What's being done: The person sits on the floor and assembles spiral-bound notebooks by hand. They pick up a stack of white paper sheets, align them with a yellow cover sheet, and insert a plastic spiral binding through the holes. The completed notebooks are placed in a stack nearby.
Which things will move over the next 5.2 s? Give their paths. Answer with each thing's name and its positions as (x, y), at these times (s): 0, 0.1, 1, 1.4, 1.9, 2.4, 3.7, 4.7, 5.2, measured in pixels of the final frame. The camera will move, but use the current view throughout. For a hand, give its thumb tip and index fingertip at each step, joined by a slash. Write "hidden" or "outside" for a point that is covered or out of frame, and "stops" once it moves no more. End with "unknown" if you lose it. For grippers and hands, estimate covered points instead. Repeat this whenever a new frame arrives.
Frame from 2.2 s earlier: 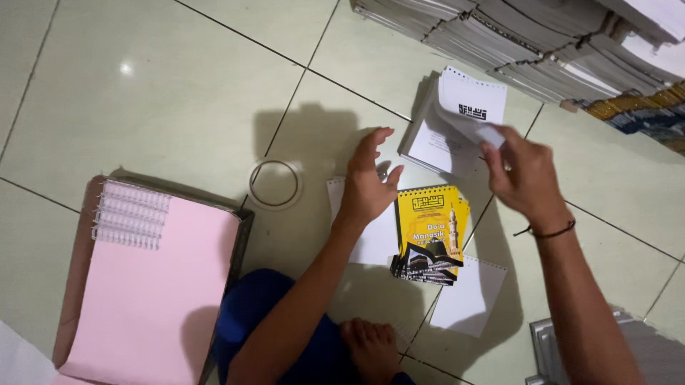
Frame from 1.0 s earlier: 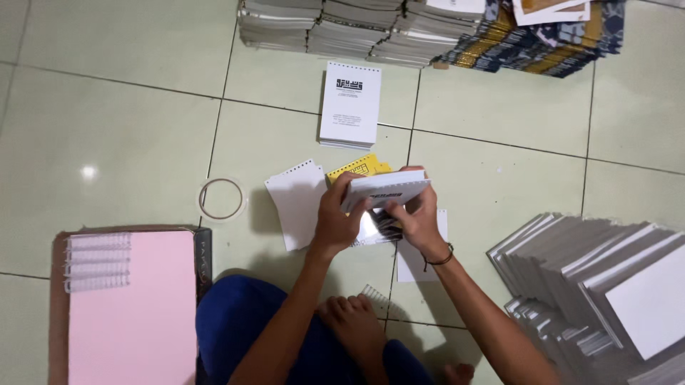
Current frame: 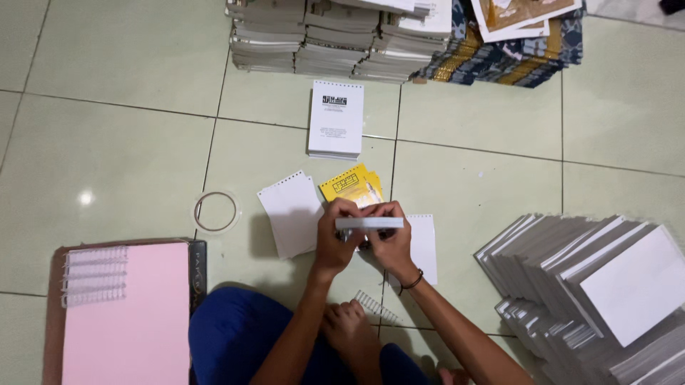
stack of white punched pages: (369, 224) (368, 223) (373, 218) (367, 206) (310, 196) (296, 198) (224, 186) (240, 194) (329, 216)
yellow cover sheet: (349, 189) (349, 189) (349, 189) (349, 189) (349, 189) (357, 204) (231, 179) (248, 189) (327, 205)
blank white cover sheet: (292, 214) (292, 214) (292, 214) (292, 214) (292, 214) hidden (293, 220) (359, 193) (370, 210)
left hand: (368, 223)/(359, 217) (377, 249)/(358, 216) (364, 221)/(360, 215) (372, 218)/(356, 198) (320, 196)/(289, 176) (305, 197)/(284, 188) (252, 186)/(207, 182) (260, 193)/(214, 185) (344, 215)/(323, 195)
right hand: (364, 225)/(375, 216) (365, 226)/(376, 216) (368, 220)/(378, 213) (374, 230)/(380, 206) (374, 213)/(389, 199) (375, 217)/(386, 220) (298, 225)/(318, 207) (371, 205)/(367, 214) (366, 240)/(389, 240)

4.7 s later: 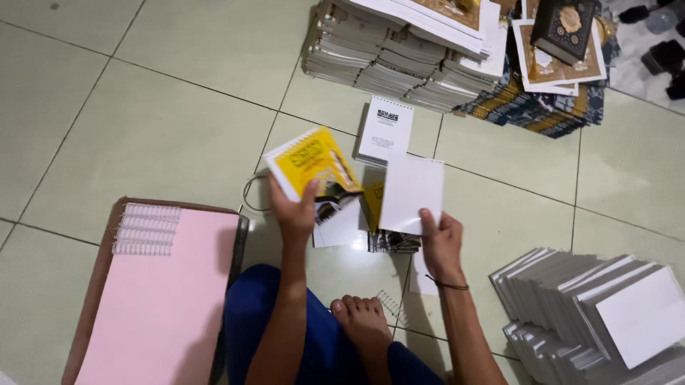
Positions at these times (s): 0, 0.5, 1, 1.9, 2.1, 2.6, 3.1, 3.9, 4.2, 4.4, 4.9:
stack of white punched pages: (310, 178) (379, 213) (428, 231) (428, 226) (428, 229) (422, 225) (424, 231) (392, 206) (414, 230) (421, 239) (425, 250)
yellow cover sheet: (316, 174) (409, 199) hidden hidden hidden hidden hidden hidden hidden hidden hidden
blank white cover sheet: (412, 196) (447, 211) (474, 227) (487, 224) (486, 228) (464, 227) (478, 225) (425, 200) (452, 219) (461, 226) (470, 237)
white spiral binding: (393, 307) (393, 307) (393, 307) (393, 307) (393, 307) (393, 307) (393, 307) (391, 305) (442, 279) (454, 278) (471, 239)
left hand: (329, 179)/(288, 165) (394, 213)/(375, 194) (417, 235)/(415, 220) (426, 219)/(416, 212) (427, 223)/(417, 219) (418, 234)/(396, 203) (431, 229)/(414, 206) (401, 202)/(367, 180) (422, 231)/(398, 199) (425, 238)/(407, 203) (427, 246)/(411, 211)
right hand: (423, 207)/(416, 215) (409, 239)/(429, 243) (424, 237)/(440, 228) (421, 238)/(439, 228) (420, 238)/(432, 227) (417, 239)/(429, 228) (432, 230)/(433, 224) (396, 315)/(400, 301) (449, 274)/(442, 268) (471, 269)/(456, 259) (461, 235)/(473, 234)

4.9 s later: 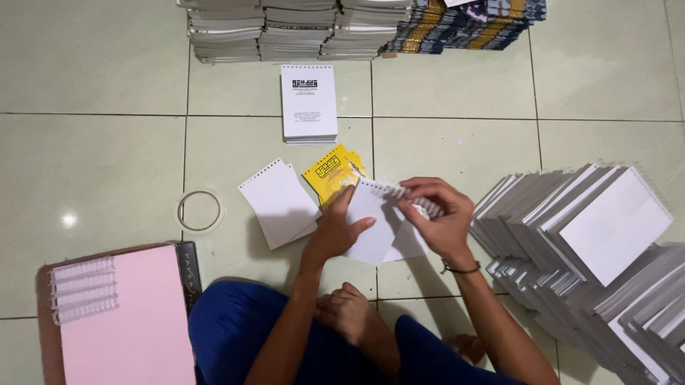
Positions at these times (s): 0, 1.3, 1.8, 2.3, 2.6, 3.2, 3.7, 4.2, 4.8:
stack of white punched pages: (375, 221) (380, 233) (384, 244) (389, 250) (390, 248) (386, 243) stops
blank white cover sheet: (375, 221) (380, 233) (384, 244) (389, 250) (390, 248) (386, 243) stops
white spiral binding: (415, 199) (399, 199) (401, 207) (417, 227) (418, 228) (406, 214) (406, 214) (406, 213) (413, 215)
left hand: (374, 218)/(352, 184) (384, 237)/(372, 194) (392, 246)/(387, 202) (395, 252)/(395, 211) (389, 255)/(386, 213) (390, 252)/(392, 213) (386, 248)/(384, 208) stops
right hand: (393, 203)/(406, 199) (391, 203)/(386, 195) (389, 209)/(392, 214) (395, 213)/(396, 214) (396, 222)/(397, 214) (392, 216)/(393, 216) (397, 219)/(398, 215) (394, 218)/(394, 212) (401, 223)/(401, 213)

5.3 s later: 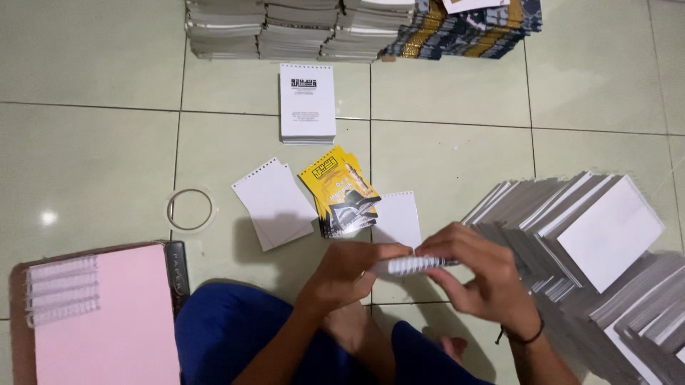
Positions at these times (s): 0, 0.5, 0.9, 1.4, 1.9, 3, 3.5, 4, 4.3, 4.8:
stack of white punched pages: (412, 264) (393, 286) (396, 293) (398, 285) (392, 279) (382, 281) (382, 278) (386, 278) (385, 277) (392, 287)
white spiral binding: (415, 264) (404, 318) (411, 318) (409, 312) (409, 298) (399, 300) (400, 295) (402, 292) (400, 292) (404, 306)
left hand: (367, 271)/(405, 251) (374, 298)/(400, 279) (377, 309)/(401, 289) (393, 312)/(403, 279) (361, 305)/(399, 273) (350, 310)/(390, 273) (346, 306)/(390, 271) (346, 306)/(389, 270) (350, 310)/(387, 269) (364, 297)/(389, 281)
right hand: (419, 272)/(419, 257) (409, 309)/(404, 296) (424, 312)/(420, 293) (420, 303)/(416, 290) (423, 291)/(419, 274) (418, 285)/(418, 275) (414, 287)/(412, 270) (426, 282)/(421, 264) (421, 278)/(420, 265) (437, 289)/(440, 275)

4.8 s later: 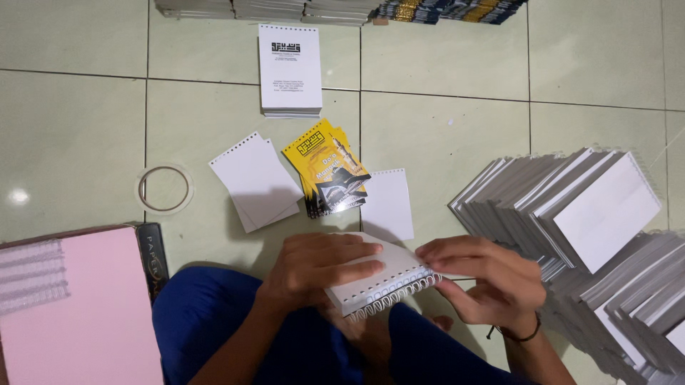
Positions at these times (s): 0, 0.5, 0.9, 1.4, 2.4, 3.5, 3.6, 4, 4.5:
stack of white punched pages: (381, 276) (377, 274) (377, 277) (377, 275) (372, 279) (364, 268) (376, 260) (375, 244) (378, 237)
white spiral binding: (394, 297) (392, 297) (394, 300) (393, 295) (386, 302) (373, 281) (391, 265) (383, 249) (378, 238)
left hand: (351, 287)/(378, 269) (337, 297)/(378, 267) (359, 284)/(378, 268) (327, 310)/(380, 265) (332, 303)/(386, 269) (344, 265)/(379, 246) (342, 269)/(379, 237) (353, 247)/(370, 230) (362, 249)/(369, 222)
right hand: (429, 279)/(433, 264) (421, 285)/(430, 269) (424, 287)/(430, 272) (409, 300)/(416, 268) (405, 296)/(412, 291) (376, 283)/(378, 275) (377, 294)/(392, 250) (403, 248)/(403, 240) (404, 247)/(412, 252)

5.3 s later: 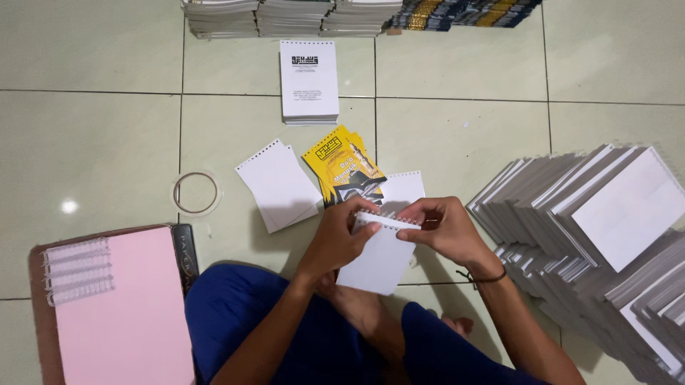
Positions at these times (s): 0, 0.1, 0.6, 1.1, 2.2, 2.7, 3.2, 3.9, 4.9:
stack of white punched pages: (379, 255) (378, 257) (399, 235) (401, 238) (402, 241) (407, 243) (410, 240) outside hidden
blank white cover sheet: (379, 255) (378, 257) (395, 240) (394, 242) (398, 244) (404, 246) (409, 243) outside hidden
white spiral binding: (387, 216) (389, 217) (405, 226) (404, 229) (408, 227) (413, 230) (418, 227) outside hidden
left hand: (376, 223)/(379, 208) (387, 241)/(373, 211) (403, 250)/(396, 227) (401, 248)/(395, 230) (402, 252)/(399, 233) (409, 251)/(397, 231) (411, 243)/(393, 226) (646, 221)/(654, 169) (283, 179)/(280, 166)
right hand: (395, 241)/(397, 219) (399, 237)/(399, 221) (402, 240)/(407, 228) (396, 239)/(406, 230) (403, 239)/(410, 228) (420, 247)/(425, 236) (427, 247)/(427, 233) (664, 212)/outside (359, 168)/(348, 143)

